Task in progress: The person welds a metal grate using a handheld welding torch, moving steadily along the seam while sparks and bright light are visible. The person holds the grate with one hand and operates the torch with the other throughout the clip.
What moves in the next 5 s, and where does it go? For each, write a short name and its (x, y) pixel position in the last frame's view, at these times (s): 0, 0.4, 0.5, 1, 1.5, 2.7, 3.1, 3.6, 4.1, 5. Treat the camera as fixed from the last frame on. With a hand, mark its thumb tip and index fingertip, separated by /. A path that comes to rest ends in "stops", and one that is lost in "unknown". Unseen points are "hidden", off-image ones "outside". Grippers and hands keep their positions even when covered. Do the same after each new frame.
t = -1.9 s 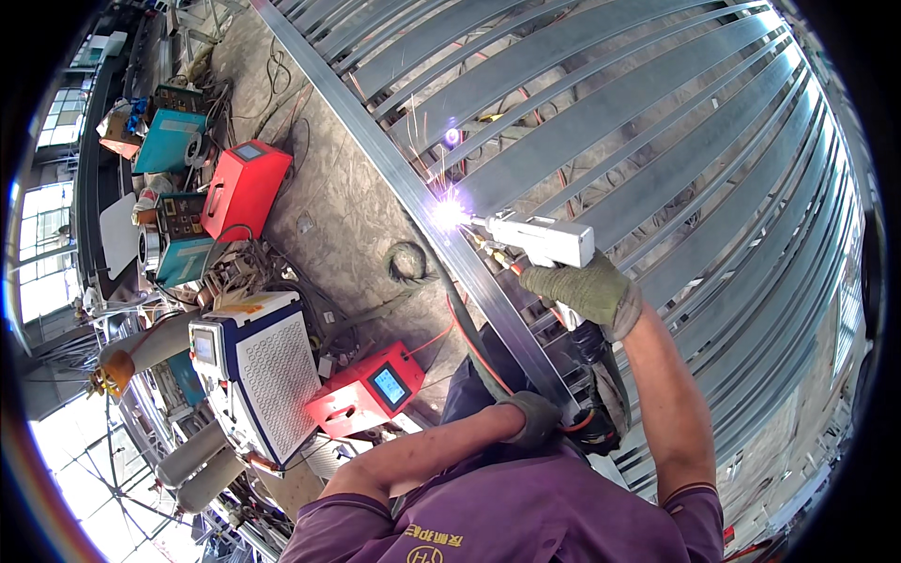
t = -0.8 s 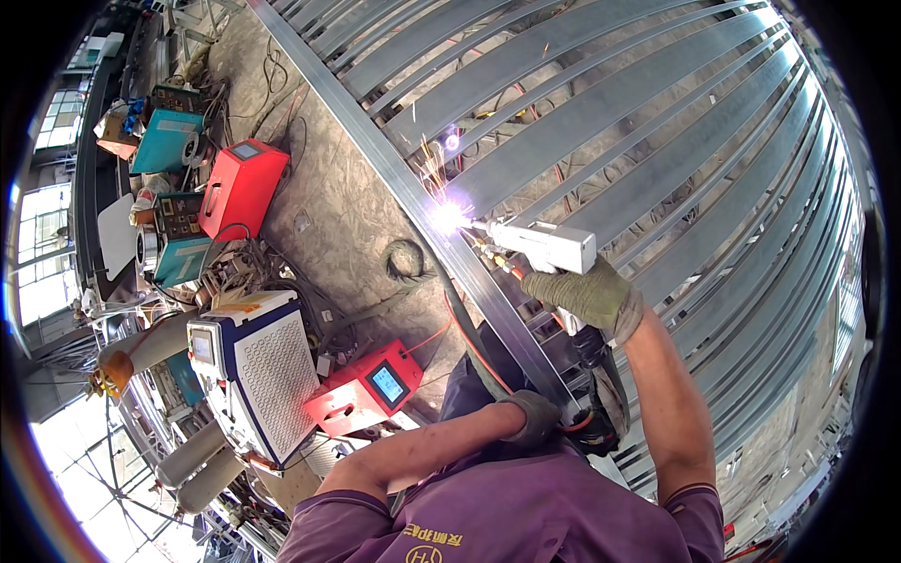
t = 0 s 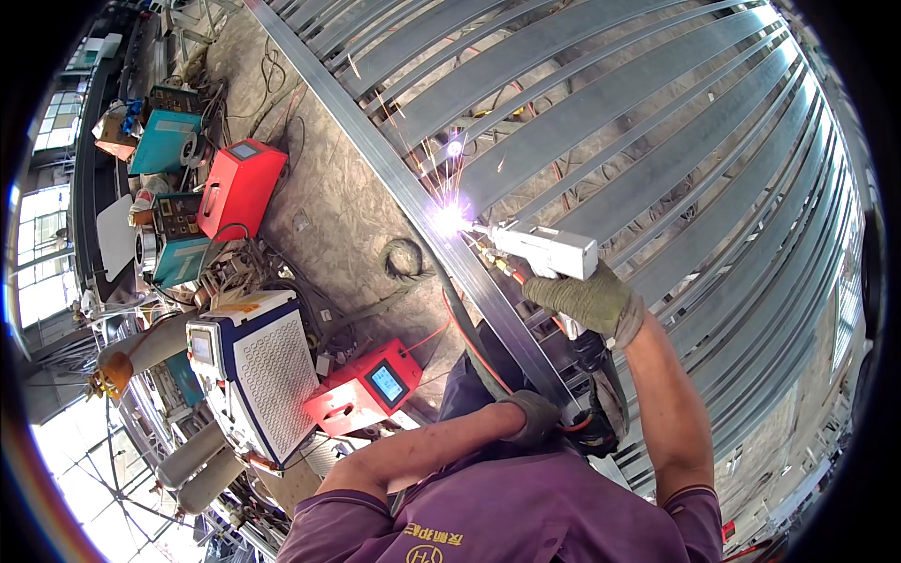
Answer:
white handheld welding torch: (552, 253) (554, 256) (555, 256) (557, 260) (559, 264) (577, 279) (572, 278) (569, 278) (570, 281) (573, 287)
sleeved welding cable with orange hose: (542, 424) (543, 424) (543, 424) (544, 425) (544, 425) (549, 430) (550, 434) stops
left hand: (540, 432)/(539, 427) (540, 433)/(539, 428) (540, 433)/(540, 427) (541, 435)/(538, 429) (541, 435)/(539, 428) (546, 442)/(542, 435) (550, 444)/(547, 438) stops
right hand: (526, 293)/(523, 247) (530, 290)/(524, 257) (531, 290)/(524, 258) (532, 291)/(526, 261) (534, 301)/(529, 265) (552, 319)/(548, 278) (551, 316)/(543, 280) (550, 312)/(539, 280) (547, 312)/(540, 283) (552, 321)/(547, 283)

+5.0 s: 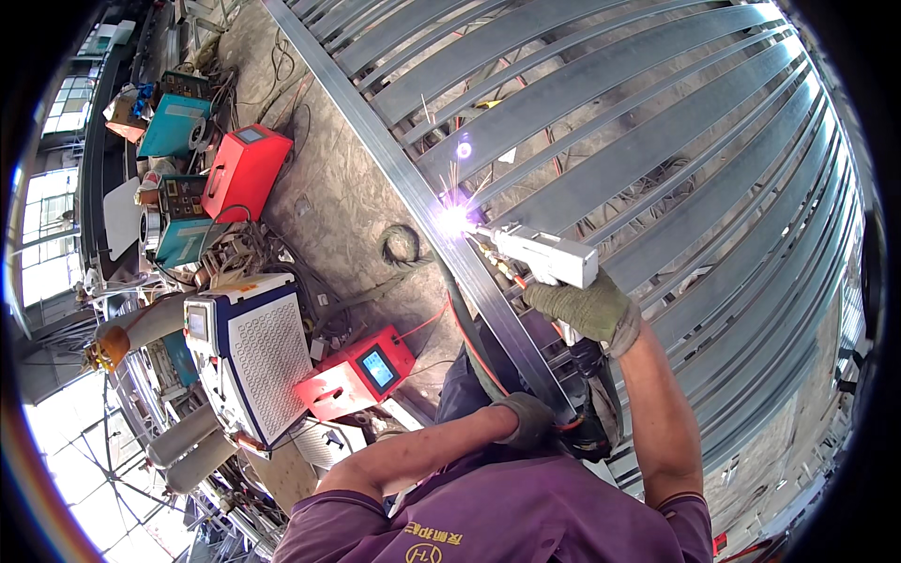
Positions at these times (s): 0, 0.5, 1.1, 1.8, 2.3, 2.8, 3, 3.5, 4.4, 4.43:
white handheld welding torch: (550, 259) (553, 262) (564, 276) (561, 280) (563, 281) (565, 285) (566, 286) (568, 290) stops
right hand: (527, 291)/(525, 255) (530, 299)/(530, 267) (543, 309)/(540, 272) (539, 315)/(538, 280) (541, 316)/(539, 283) (541, 317)/(538, 285) (543, 319)/(539, 287) (544, 326)/(541, 288) stops

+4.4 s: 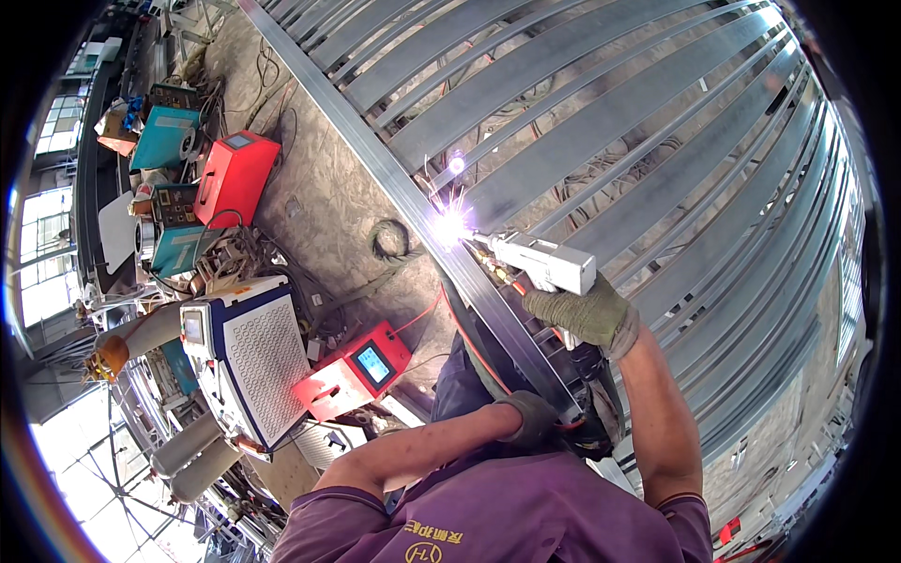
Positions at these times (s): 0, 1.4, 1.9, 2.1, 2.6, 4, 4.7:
white handheld welding torch: (550, 265) (557, 275) (558, 277) (560, 278) (561, 281) (568, 292) (605, 298)
sleeved welding cable with orange hose: (539, 424) (541, 427) (542, 428) (543, 429) (544, 430) (542, 432) (576, 458)
left hand: (539, 434)/(535, 427) (538, 437)/(537, 430) (540, 438)/(538, 431) (540, 438)/(538, 432) (541, 438)/(539, 431) (541, 442)/(538, 436) (573, 478)/(573, 469)
right hand: (528, 300)/(523, 264) (534, 310)/(528, 281) (535, 310)/(530, 281) (535, 312)/(530, 285) (538, 317)/(534, 287) (544, 330)/(542, 280) (588, 335)/(583, 291)

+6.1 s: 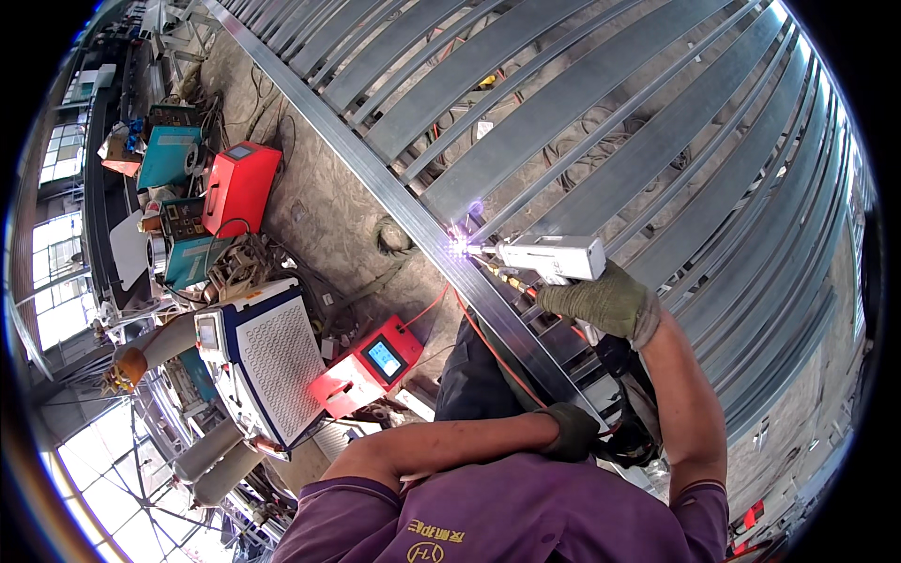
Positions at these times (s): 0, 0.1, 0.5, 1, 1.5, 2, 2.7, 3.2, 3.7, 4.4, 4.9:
white handheld welding torch: (558, 259) (558, 259) (558, 262) (561, 265) (563, 268) (571, 274) (575, 288) (575, 289) (576, 290) (578, 294) (579, 297)
right hand: (539, 296)/(532, 262) (539, 297)/(532, 261) (538, 301)/(531, 263) (542, 305)/(535, 263) (544, 311)/(537, 269) (552, 320)/(549, 273) (555, 327)/(554, 285) (555, 330)/(555, 283) (558, 330)/(555, 282) (561, 334)/(557, 284) (561, 339)/(557, 292)

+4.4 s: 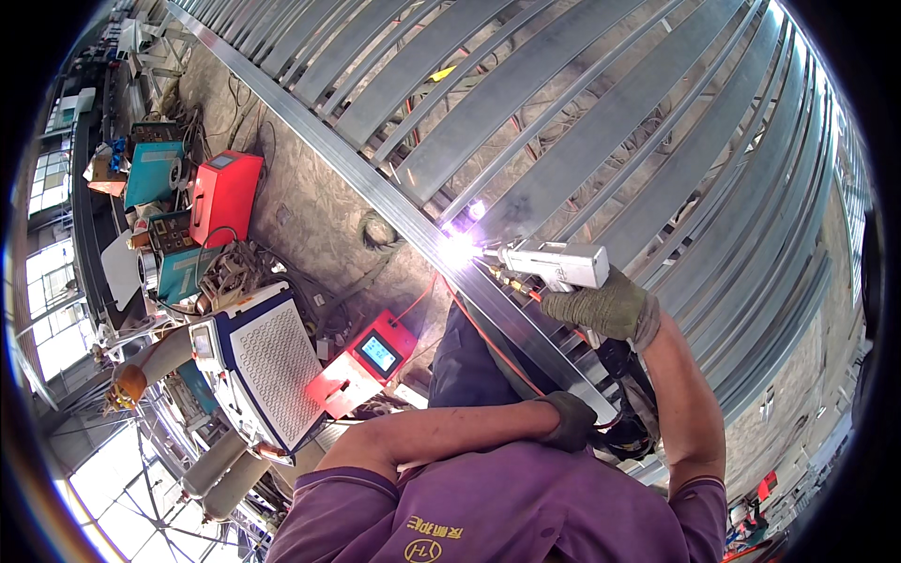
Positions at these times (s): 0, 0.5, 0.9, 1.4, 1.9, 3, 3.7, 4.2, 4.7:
white handheld welding torch: (560, 263) (562, 266) (564, 269) (565, 271) (567, 273) (571, 279) (573, 281) stops
right hand: (546, 305)/(538, 256) (546, 310)/(539, 263) (548, 309)/(542, 267) (550, 313)/(543, 270) (553, 313)/(542, 269) (556, 318)/(550, 281) (559, 320)/(551, 283) (562, 319)/(554, 284) (562, 327)/(558, 286)

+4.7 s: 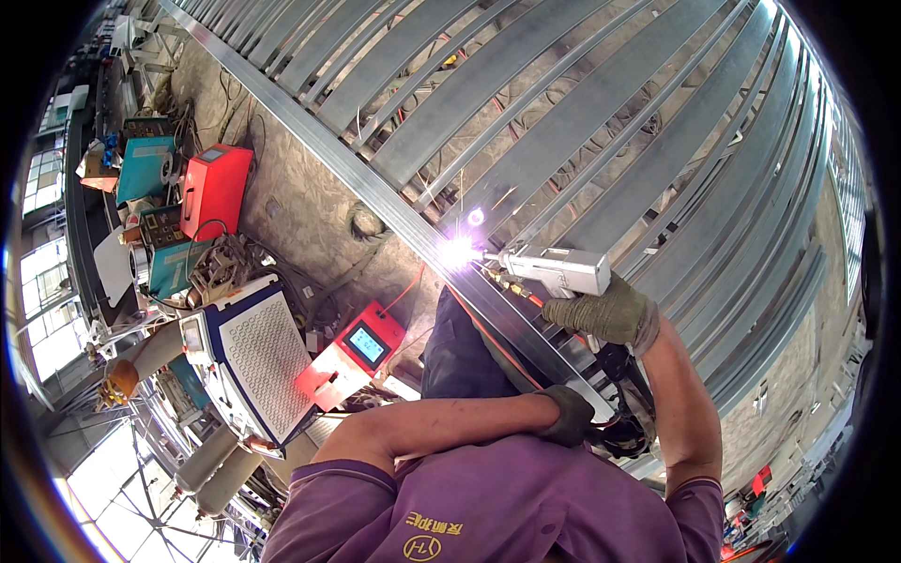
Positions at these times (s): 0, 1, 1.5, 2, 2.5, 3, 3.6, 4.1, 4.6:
white handheld welding torch: (562, 270) (565, 273) (566, 275) (568, 278) (597, 278) (704, 281) (721, 457) (761, 470) (791, 504)
sleeved welding cable with orange hose: (574, 421) (574, 422) (575, 422) (575, 422) (574, 422) (557, 426) (521, 471) (564, 436) (604, 430)
left hand: (573, 434)/(567, 427) (574, 437)/(567, 429) (574, 437)/(568, 430) (576, 437)/(569, 431) (572, 438)/(567, 430) (552, 443)/(556, 423) (502, 461)/(508, 441) (534, 426)/(534, 406) (564, 379)/(559, 367)
right hand: (547, 312)/(544, 271) (550, 318)/(547, 271) (552, 319)/(547, 274) (552, 320)/(546, 281) (578, 318)/(572, 283) (676, 312)/(676, 300) (700, 453)/(694, 447) (759, 461)/(752, 446) (782, 502)/(782, 487)

